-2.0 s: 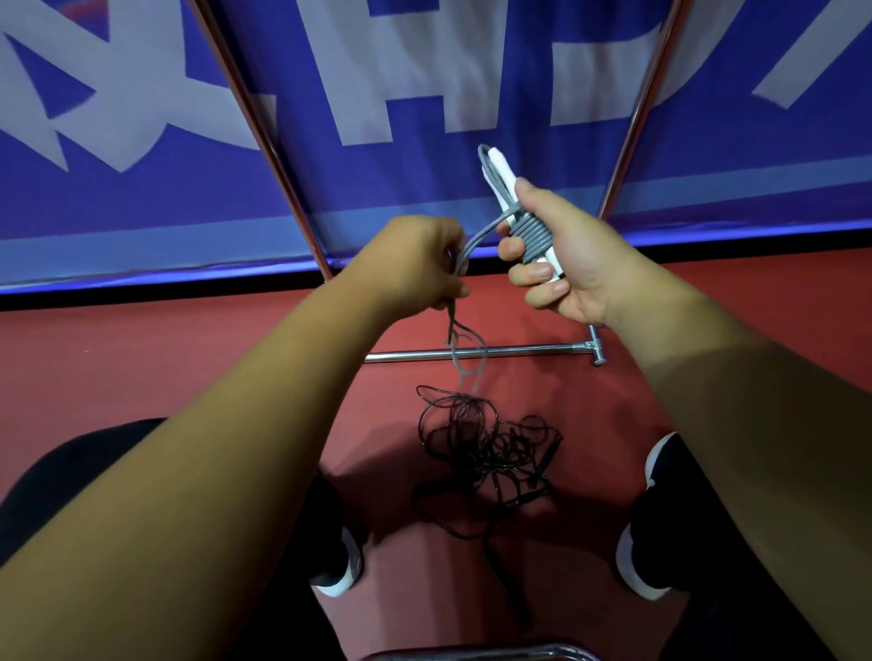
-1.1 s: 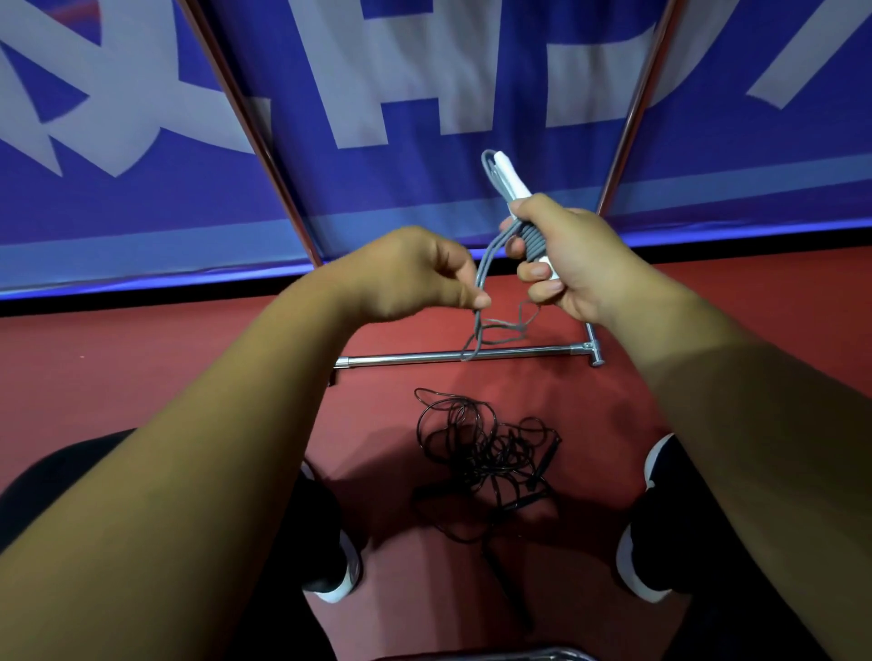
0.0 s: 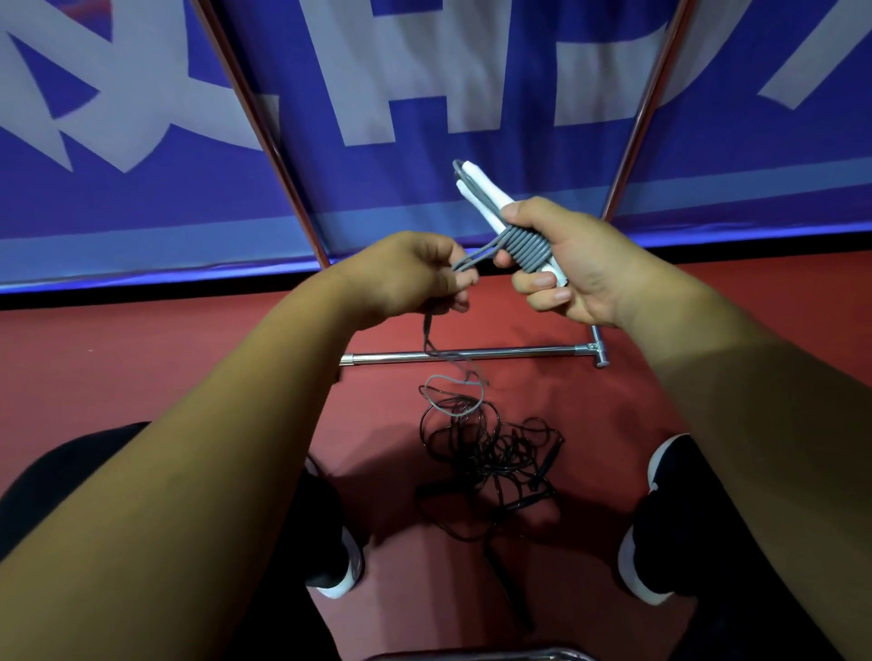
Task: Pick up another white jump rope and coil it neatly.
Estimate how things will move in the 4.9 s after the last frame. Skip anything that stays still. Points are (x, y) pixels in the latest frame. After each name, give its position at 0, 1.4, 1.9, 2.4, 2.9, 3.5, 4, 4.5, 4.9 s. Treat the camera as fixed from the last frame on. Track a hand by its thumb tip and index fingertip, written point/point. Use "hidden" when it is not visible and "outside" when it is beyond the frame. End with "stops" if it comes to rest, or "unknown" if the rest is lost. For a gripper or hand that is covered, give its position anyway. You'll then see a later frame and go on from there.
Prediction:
white jump rope with gray cord: (519, 238) (512, 339) (508, 287) (500, 273) (513, 266) (527, 252) (519, 263) (498, 274) (500, 343)
left hand: (467, 281)/(466, 288) (469, 292)/(490, 268) (467, 352)/(470, 350) (461, 277)/(448, 278) (444, 233)/(433, 257) (482, 210)/(491, 242) (474, 308)/(477, 317) (469, 290)/(467, 313) (456, 308)/(467, 299)
right hand: (505, 212)/(503, 238) (481, 335)/(481, 357) (493, 308)/(505, 315) (487, 287)/(507, 284) (496, 220)/(500, 255) (518, 200)/(505, 241) (502, 240)/(498, 257) (480, 249)/(475, 275) (466, 335)/(465, 354)

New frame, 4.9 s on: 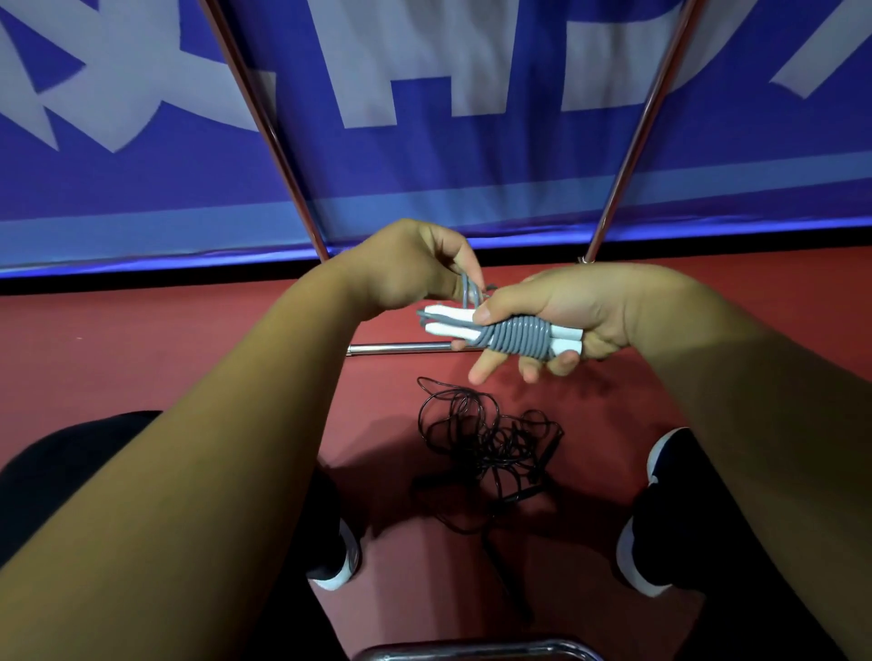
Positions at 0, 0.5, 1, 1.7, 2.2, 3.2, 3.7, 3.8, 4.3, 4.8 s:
white jump rope with gray cord: (507, 334) (507, 296) (514, 268) (525, 247) (536, 249) (517, 327) (527, 289) (525, 290) (524, 265) (516, 258)
left hand: (461, 297)/(473, 288) (465, 315)/(452, 317) (462, 310)/(471, 307) (481, 265)/(468, 274) (482, 307)/(494, 293) (474, 275)/(482, 268) (464, 287)/(465, 272) (457, 272)/(451, 282) (475, 253)/(502, 263) (424, 230)/(436, 225)
right hand: (472, 324)/(470, 345) (481, 263)/(499, 299) (496, 237)/(498, 253) (510, 207)/(513, 239) (508, 204)/(510, 238) (480, 321)/(462, 345) (494, 265)/(504, 278) (490, 259)/(499, 270) (511, 250)/(520, 251) (499, 208)/(492, 252)

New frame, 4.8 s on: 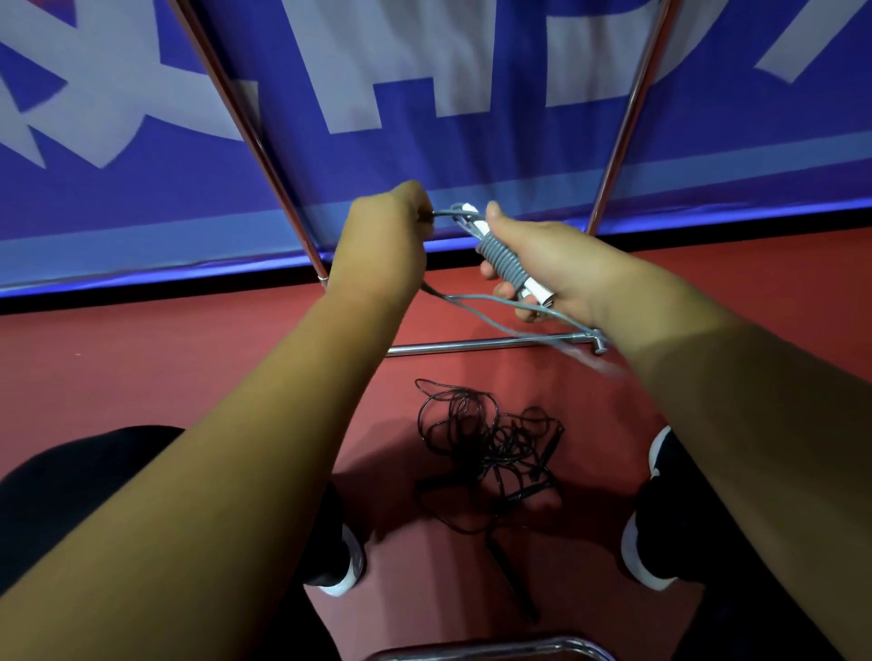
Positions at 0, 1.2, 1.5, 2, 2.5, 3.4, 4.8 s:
white jump rope with gray cord: (503, 258) (528, 239) (535, 239) (520, 227) (495, 286) (505, 333) (527, 245)
left hand: (409, 233)/(421, 227) (426, 200)/(431, 214) (446, 201)/(450, 197) (445, 283)/(442, 285) (436, 270)/(438, 280) (462, 248)/(464, 246) (478, 225)/(476, 243)
right hand: (483, 208)/(479, 252) (505, 192)/(509, 217) (513, 186)/(516, 215) (491, 180)/(497, 203) (463, 254)/(461, 289) (458, 323)/(458, 341) (504, 188)/(496, 235)

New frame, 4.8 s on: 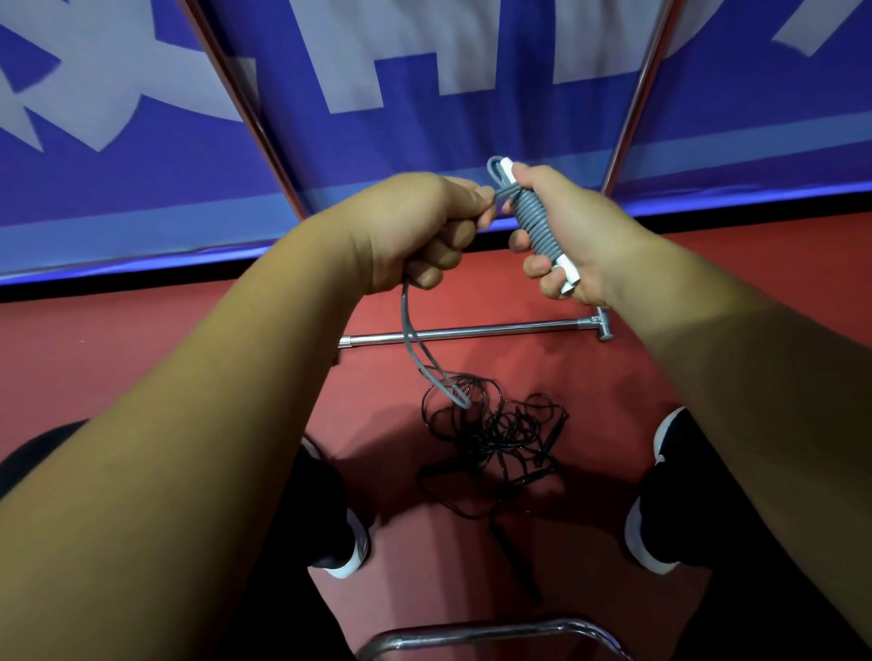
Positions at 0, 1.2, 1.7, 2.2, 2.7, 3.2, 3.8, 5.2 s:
white jump rope with gray cord: (533, 223) (517, 250) (505, 268) (504, 336) (522, 293) (523, 259) (530, 244) (515, 336)
left hand: (482, 203)/(480, 221) (463, 228)/(457, 249) (452, 283)/(444, 286) (458, 276)/(474, 267) (454, 290)/(450, 264) (458, 173)/(491, 211) (462, 214)/(473, 233) (466, 284)/(491, 279)
right hand: (509, 164)/(500, 214) (493, 187)/(476, 237) (459, 209)/(464, 244) (441, 317)/(449, 355) (486, 269)/(489, 273) (500, 192)/(484, 234) (499, 181)/(492, 219) (452, 311)/(476, 324)

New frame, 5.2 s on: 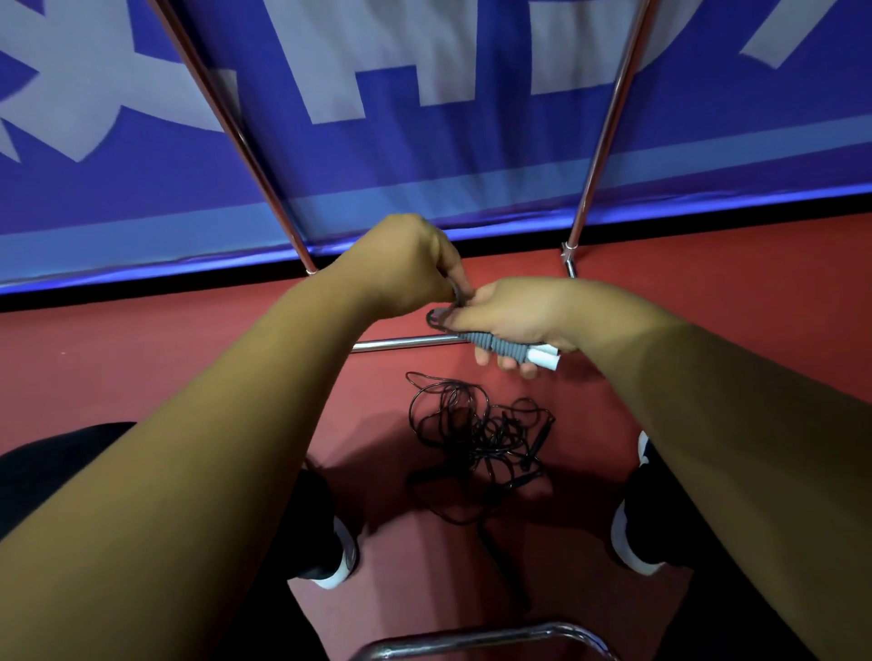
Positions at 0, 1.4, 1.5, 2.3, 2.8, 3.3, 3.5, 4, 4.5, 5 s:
white jump rope with gray cord: (496, 343) (499, 262) (499, 262) (475, 284) (483, 278) (478, 280) (477, 280) (484, 275) (484, 275) (492, 268)
left hand: (447, 293)/(471, 288) (455, 224)/(446, 244) (465, 232)/(459, 255) (417, 219)/(416, 220) (432, 231)/(443, 225) (434, 235)/(443, 228) (429, 236)/(438, 224) (433, 228)/(441, 220) (439, 219)/(440, 225) (449, 214)/(455, 220)
right hand: (433, 319)/(458, 332) (479, 200)/(467, 235) (470, 194)/(464, 231) (445, 230)/(450, 252) (461, 227)/(461, 246) (458, 222)/(454, 251) (456, 218)/(452, 249) (463, 214)/(461, 241) (452, 216)/(468, 240) (475, 200)/(459, 229)

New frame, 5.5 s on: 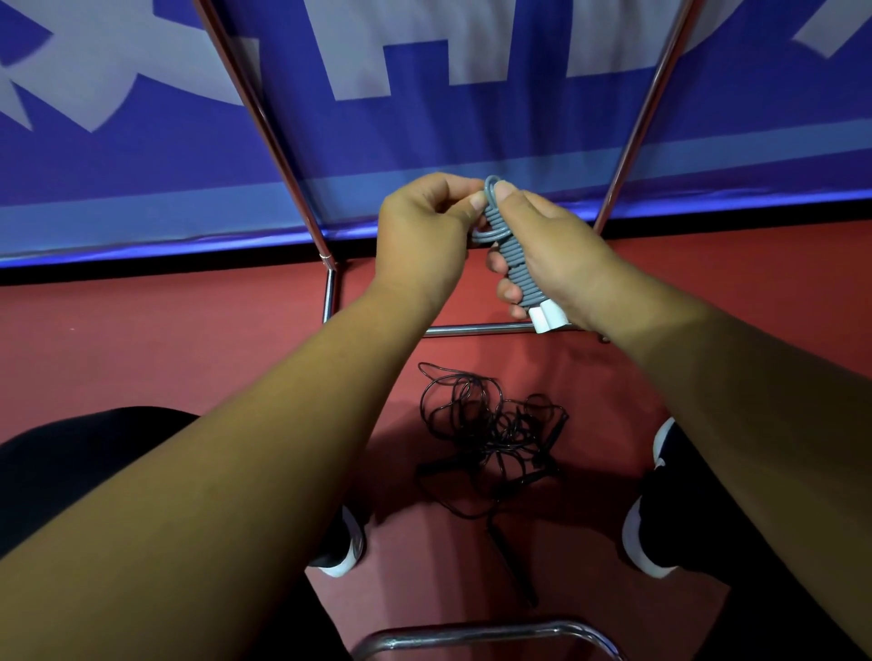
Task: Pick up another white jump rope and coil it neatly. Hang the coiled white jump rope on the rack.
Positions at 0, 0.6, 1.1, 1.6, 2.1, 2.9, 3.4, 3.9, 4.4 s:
white jump rope with gray cord: (516, 259) (513, 252) (526, 259) (530, 237) (519, 268) (493, 208) hidden outside outside
left hand: (474, 203)/(482, 207) (476, 185)/(465, 193) (489, 213)/(502, 200) (489, 159)/(494, 160) (481, 164)/(476, 173) outside unknown
right hand: (496, 181)/(478, 219) (487, 179)/(478, 214) (478, 227)/(494, 230) (475, 212)/(507, 255) (459, 260)/(492, 276) outside unknown

